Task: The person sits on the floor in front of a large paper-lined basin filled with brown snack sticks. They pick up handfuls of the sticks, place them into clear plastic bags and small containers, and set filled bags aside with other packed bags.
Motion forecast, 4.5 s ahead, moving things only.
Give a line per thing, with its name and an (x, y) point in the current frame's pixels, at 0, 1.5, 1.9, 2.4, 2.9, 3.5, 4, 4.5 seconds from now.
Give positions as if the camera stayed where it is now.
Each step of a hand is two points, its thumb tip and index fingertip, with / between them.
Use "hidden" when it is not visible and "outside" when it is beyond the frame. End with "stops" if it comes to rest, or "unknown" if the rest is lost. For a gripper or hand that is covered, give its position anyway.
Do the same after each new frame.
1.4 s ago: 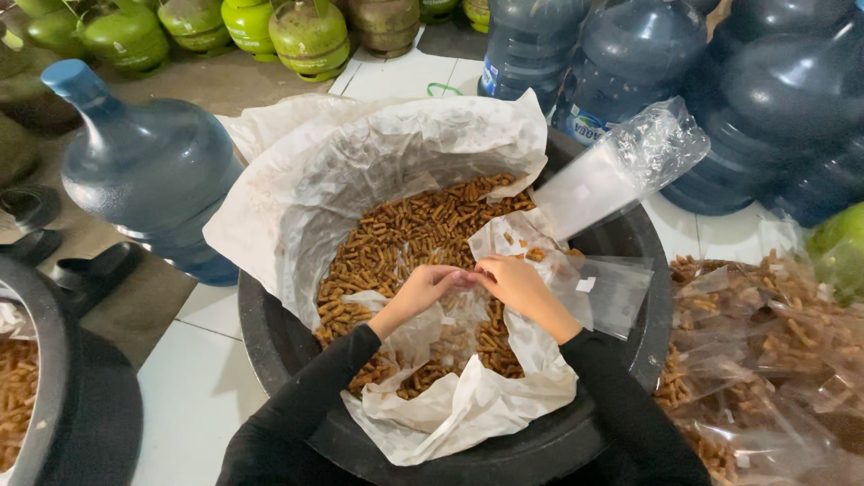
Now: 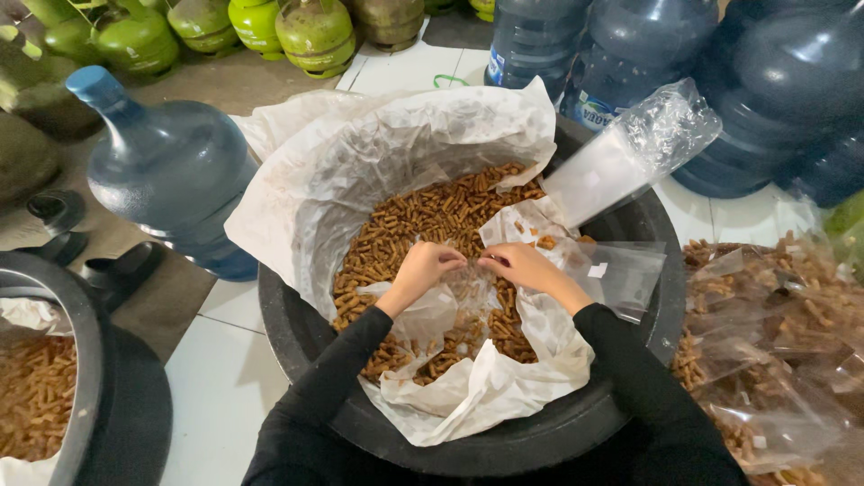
clear plastic bag: (468, 300) (471, 303) (476, 309) (478, 304) (464, 312) (499, 286) (494, 273) (375, 176)
left hand: (463, 264)/(464, 261) (470, 267)/(470, 263) (476, 278)/(472, 270) (476, 275)/(477, 260) (522, 339)/(536, 312) (477, 306)/(495, 257) (473, 282)/(476, 245) (386, 198)/(361, 178)
right hand: (481, 266)/(486, 263) (483, 268)/(493, 272) (488, 277)/(488, 269) (488, 278)/(474, 274) (478, 340)/(464, 323) (466, 292)/(456, 257) (476, 283)/(468, 254) (467, 248)/(473, 213)

